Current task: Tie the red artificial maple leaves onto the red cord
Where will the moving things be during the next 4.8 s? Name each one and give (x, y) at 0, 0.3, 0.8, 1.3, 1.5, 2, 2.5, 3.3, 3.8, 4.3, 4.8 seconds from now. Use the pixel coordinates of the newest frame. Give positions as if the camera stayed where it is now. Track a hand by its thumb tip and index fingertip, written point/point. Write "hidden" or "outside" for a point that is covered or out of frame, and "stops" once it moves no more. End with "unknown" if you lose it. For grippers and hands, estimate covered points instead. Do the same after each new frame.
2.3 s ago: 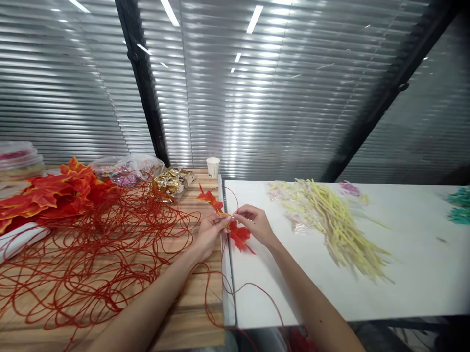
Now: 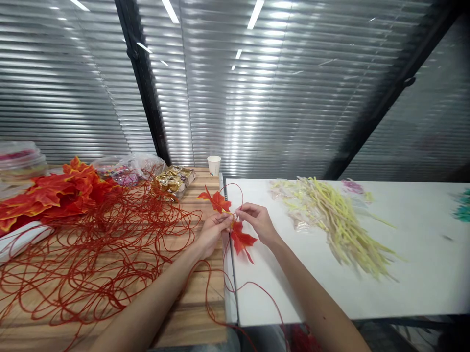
thin red cord: (223, 259) (224, 259) (224, 259) (224, 260) (224, 259) (225, 259) (227, 259) (243, 261) (243, 263) (246, 270) (248, 273)
left hand: (236, 219)/(234, 218) (235, 219)/(234, 218) (236, 218)/(235, 218) (236, 218)/(234, 219) (235, 217)/(234, 218) (233, 216)/(232, 217) (227, 211)/(227, 215) (233, 219)/(232, 220) stops

